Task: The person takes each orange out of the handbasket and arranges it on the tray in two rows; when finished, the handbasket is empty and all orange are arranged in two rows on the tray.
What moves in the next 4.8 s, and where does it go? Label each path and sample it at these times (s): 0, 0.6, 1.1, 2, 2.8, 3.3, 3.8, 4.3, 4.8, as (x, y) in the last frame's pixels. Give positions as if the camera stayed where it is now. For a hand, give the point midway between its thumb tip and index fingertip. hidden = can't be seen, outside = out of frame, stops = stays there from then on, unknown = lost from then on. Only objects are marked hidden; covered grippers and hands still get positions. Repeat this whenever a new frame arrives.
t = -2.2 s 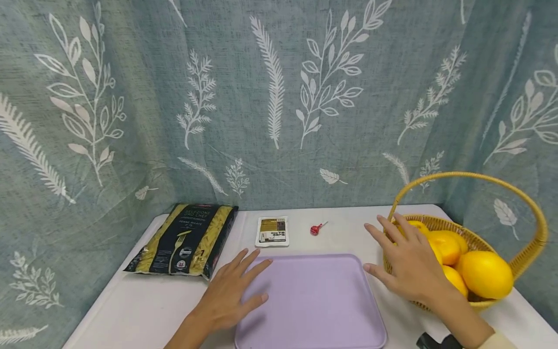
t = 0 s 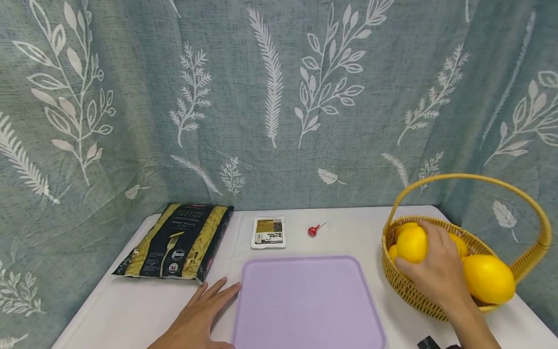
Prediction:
yellow-orange citrus fruit: (414, 244) (376, 228) (351, 225) (290, 260) (267, 269) (259, 271) (253, 266) stops
right hand: (393, 236) (356, 220) (331, 218) (271, 255) (257, 259) (252, 263) (252, 267) (259, 260) (276, 242)

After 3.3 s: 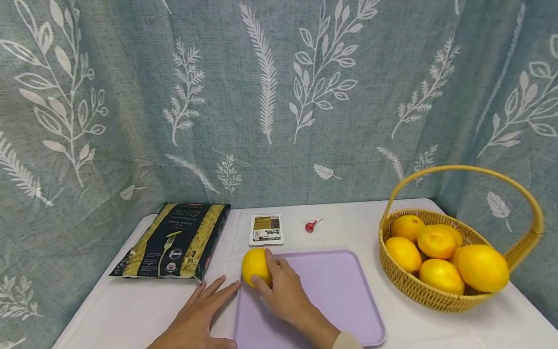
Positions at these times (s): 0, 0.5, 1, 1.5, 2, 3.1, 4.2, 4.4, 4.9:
right hand: (250, 260) (250, 264) (257, 256) (274, 238) (315, 218) (397, 211) (404, 226) (407, 225) (411, 216)

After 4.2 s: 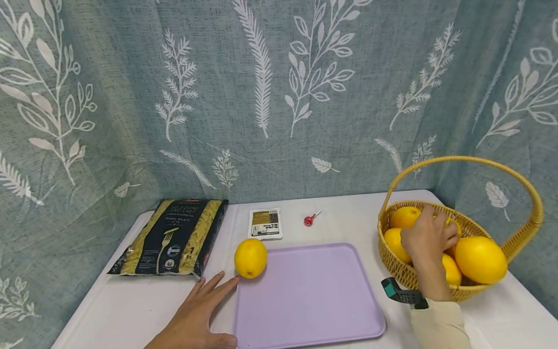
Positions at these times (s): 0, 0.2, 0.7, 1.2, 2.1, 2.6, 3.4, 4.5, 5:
yellow-orange citrus fruit: (439, 236) (437, 235) (429, 228) (428, 224) (416, 218) (398, 216) (358, 221) (332, 231) (318, 239)
right hand: (403, 219) (406, 218) (409, 209) (411, 211) (397, 207) (383, 202) (347, 206) (320, 215) (307, 224)

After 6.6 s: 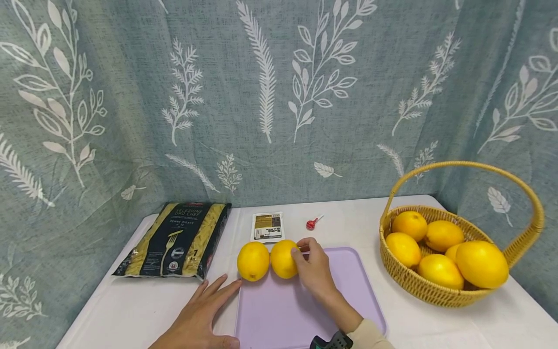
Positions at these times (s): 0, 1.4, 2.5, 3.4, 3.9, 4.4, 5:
right hand: (284, 245) (290, 239) (332, 217) (389, 210) (431, 213) (445, 227) (444, 239)

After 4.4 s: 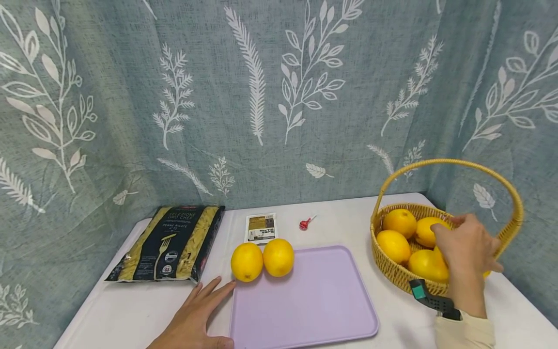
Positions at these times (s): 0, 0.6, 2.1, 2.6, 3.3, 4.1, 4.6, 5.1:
yellow-orange citrus fruit: (469, 260) (463, 259) (426, 224) (396, 214) (364, 216) (329, 236) (318, 247) (313, 254)
right hand: (432, 223) (431, 235) (409, 204) (382, 199) (348, 200) (312, 220) (301, 231) (295, 237)

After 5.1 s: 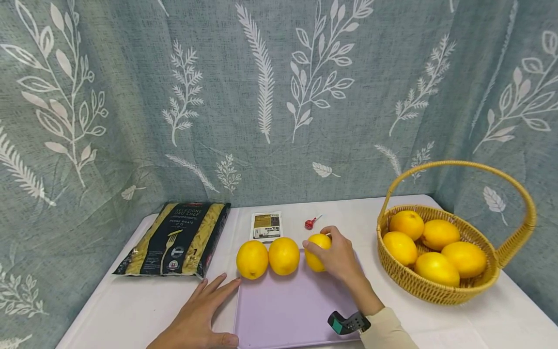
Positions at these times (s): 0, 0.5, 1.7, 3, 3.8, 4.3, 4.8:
right hand: (301, 236) (303, 236) (320, 221) (366, 212) (372, 227) (371, 230) (364, 230)

